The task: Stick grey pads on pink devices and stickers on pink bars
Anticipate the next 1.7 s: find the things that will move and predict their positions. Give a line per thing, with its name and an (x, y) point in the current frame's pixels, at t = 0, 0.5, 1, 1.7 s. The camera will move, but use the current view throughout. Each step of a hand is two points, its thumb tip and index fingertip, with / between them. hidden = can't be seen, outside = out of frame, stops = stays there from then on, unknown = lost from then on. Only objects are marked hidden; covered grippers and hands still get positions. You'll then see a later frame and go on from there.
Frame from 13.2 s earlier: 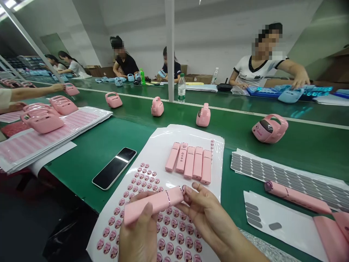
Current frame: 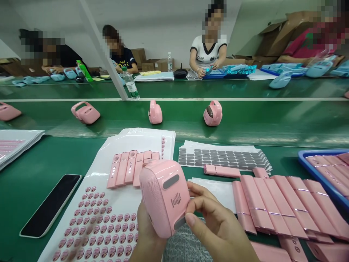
pink speaker device: (164, 197) (164, 198) (167, 198) (190, 190)
grey oval pad: (180, 223) (181, 223) (177, 222) (206, 211)
left hand: (162, 192)/(159, 185) (162, 192)/(165, 184) (164, 190)/(164, 181) (177, 179)/(184, 178)
right hand: (184, 212)/(188, 221) (186, 213)/(188, 220) (187, 208)/(185, 186) (219, 194)/(206, 175)

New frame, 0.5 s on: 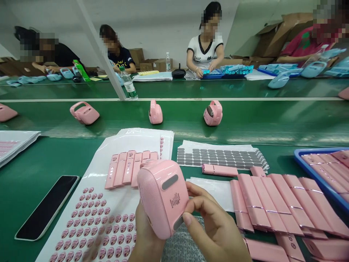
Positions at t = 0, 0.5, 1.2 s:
pink speaker device: (162, 198) (165, 198) (188, 190)
grey oval pad: (179, 222) (175, 221) (204, 210)
left hand: (160, 192)/(163, 183) (163, 190)/(162, 181) (175, 178)/(182, 177)
right hand: (184, 213)/(186, 219) (185, 207)/(183, 186) (217, 193)/(204, 174)

